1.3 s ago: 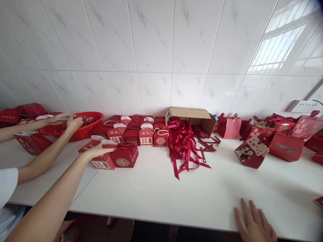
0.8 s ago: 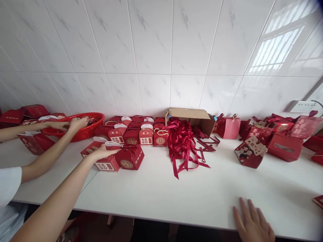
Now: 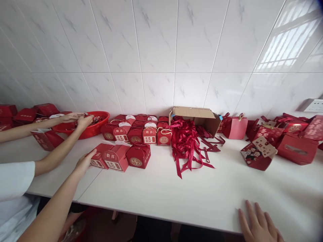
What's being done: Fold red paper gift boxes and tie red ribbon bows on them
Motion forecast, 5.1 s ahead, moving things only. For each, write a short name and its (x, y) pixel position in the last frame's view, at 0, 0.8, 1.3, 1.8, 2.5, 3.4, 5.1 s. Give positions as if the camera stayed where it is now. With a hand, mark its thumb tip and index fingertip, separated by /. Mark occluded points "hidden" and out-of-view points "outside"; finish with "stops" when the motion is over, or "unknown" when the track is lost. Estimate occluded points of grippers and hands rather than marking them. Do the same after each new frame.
red gift box with gold emblem and cord handle: (138, 156) (162, 156) (162, 154) (159, 145) (165, 162) (169, 176) (195, 168)
red gift box with white handle: (116, 157) (143, 155) (146, 141) stops
red gift box with white handle: (100, 155) (125, 152) (131, 139) (128, 141) stops
red satin ribbon: hidden hidden hidden hidden (198, 160) (222, 186) outside
left hand: (99, 151)/(99, 152) (141, 166)/(139, 153) (144, 149)/(142, 139) (167, 156)/(171, 148) (162, 169)/(162, 164) (164, 185)/(166, 184) (186, 230)/(196, 235)
right hand: (243, 213)/(246, 199) (245, 215)/(243, 198) (242, 212)/(243, 198) (240, 211)/(246, 200) (198, 163)/(199, 157) (225, 171)/(216, 164) outside

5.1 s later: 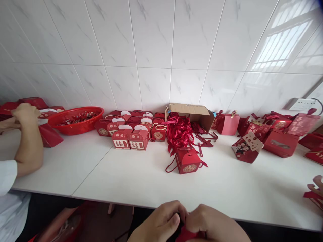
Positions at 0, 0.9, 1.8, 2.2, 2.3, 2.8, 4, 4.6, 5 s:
red gift box with gold emblem and cord handle: (187, 161) (187, 161) (188, 159) (178, 170) (174, 173) (172, 172) (172, 172) (173, 175) (173, 175)
red satin ribbon: (185, 233) (199, 230) (228, 209) (220, 195) (213, 193) (188, 196) (181, 195) (189, 195) (187, 193)
left hand: (178, 216)/(187, 221) (180, 217)/(172, 231) (189, 164)/(183, 145) (180, 177)/(170, 160) (177, 182)/(167, 165) (173, 181)/(175, 185) (179, 189)/(179, 179) (168, 173)/(174, 166) (170, 173)/(177, 166)
right hand: (197, 237)/(203, 238) (236, 235)/outside (227, 191)/(225, 169) (221, 185)/(224, 178) (215, 185)/(217, 178) (196, 199)/(197, 181) (180, 201)/(179, 190) (184, 170)/(187, 181) (183, 168)/(185, 177)

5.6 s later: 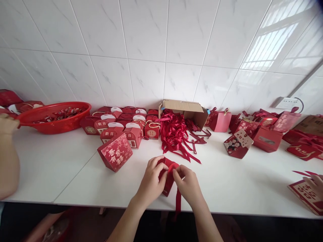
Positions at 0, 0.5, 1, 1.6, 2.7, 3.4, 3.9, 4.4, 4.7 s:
red gift box with gold emblem and cord handle: (168, 176) (165, 177) (166, 180) (163, 181) (166, 180) stops
red satin ribbon: (179, 195) (176, 185) (182, 181) (181, 195) (175, 175) (172, 177) (172, 176) (175, 173) (174, 174)
left hand: (164, 171)/(168, 172) (161, 164)/(163, 159) (157, 170)/(158, 166) (154, 171)/(153, 165) (116, 168)/(112, 166) (161, 176)/(160, 167) (154, 171)/(151, 180) (142, 172)/(139, 178) (150, 183)/(150, 193)
right hand: (174, 169)/(176, 177) (178, 162)/(176, 164) (190, 158)/(186, 165) (164, 168)/(163, 174) (185, 172)/(182, 171) (174, 182)/(169, 174) (179, 181)/(181, 185) (190, 174)/(192, 171) (189, 179)/(188, 183)

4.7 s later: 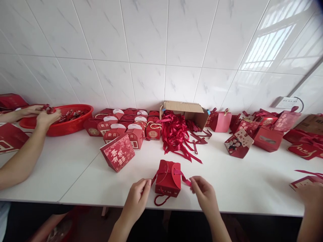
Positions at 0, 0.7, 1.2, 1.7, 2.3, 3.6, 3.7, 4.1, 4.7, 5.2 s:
red satin ribbon: (176, 173) (173, 169) (172, 170) (175, 168) (174, 164) (174, 151) (174, 147) (171, 150) (171, 169) (172, 169)
left hand: (152, 181)/(152, 191) (147, 163)/(145, 167) (140, 164)/(139, 167) (152, 146)/(150, 142) (164, 134)/(163, 135) (175, 148)/(170, 129) (173, 148)/(170, 128) (166, 141)/(171, 131) (136, 165)/(138, 160) (165, 166)/(161, 166)
right hand: (191, 178)/(190, 181) (193, 170)/(190, 173) (198, 171)/(194, 175) (203, 149)/(199, 147) (186, 138)/(185, 146) (177, 148)/(171, 147) (178, 148)/(171, 150) (181, 149)/(170, 149) (216, 173)/(212, 175) (181, 163)/(182, 167)

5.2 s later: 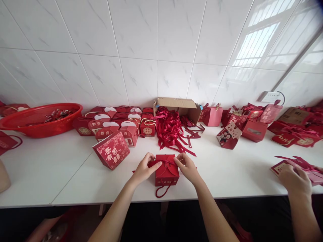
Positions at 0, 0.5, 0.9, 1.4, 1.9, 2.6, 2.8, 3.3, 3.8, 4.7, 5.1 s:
left hand: (160, 161)/(156, 161) (164, 166)/(159, 171) (159, 160)/(152, 172) (155, 160)/(145, 168) (163, 166)/(158, 159) (157, 159)/(154, 154) (155, 160)/(152, 162) (167, 153)/(166, 162) (163, 157)/(164, 158) (163, 160)/(158, 162) (164, 159)/(161, 158)
right hand: (175, 157)/(177, 161) (173, 164)/(181, 172) (173, 164)/(182, 172) (175, 164)/(185, 170) (183, 159)/(183, 166) (169, 157)/(167, 160) (169, 157)/(167, 162) (165, 165)/(164, 167) (166, 159)/(170, 169) (168, 163)/(167, 165) (166, 162)/(166, 172)

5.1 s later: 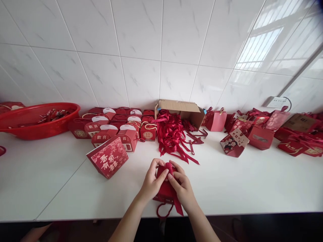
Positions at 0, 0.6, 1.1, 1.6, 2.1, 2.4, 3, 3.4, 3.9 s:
red gift box with gold emblem and cord handle: (166, 186) (164, 193) (164, 194) (163, 196) (163, 197) (163, 198) (164, 196) stops
red satin ribbon: (169, 170) (168, 179) (167, 184) (158, 184) stops
left hand: (166, 170)/(163, 169) (162, 179)/(167, 178) (160, 179)/(167, 178) (153, 174)/(161, 174) (158, 174)/(162, 175) (156, 173)/(162, 174) (151, 175)/(163, 173) (154, 178)/(160, 179) (154, 186)/(158, 183)
right hand: (169, 174)/(168, 185) (176, 180)/(173, 173) (174, 180)/(173, 171) (171, 183)/(158, 186) (170, 186)/(158, 192) (171, 184)/(158, 192) (172, 182)/(158, 190) (173, 182)/(159, 192) (180, 174)/(180, 179)

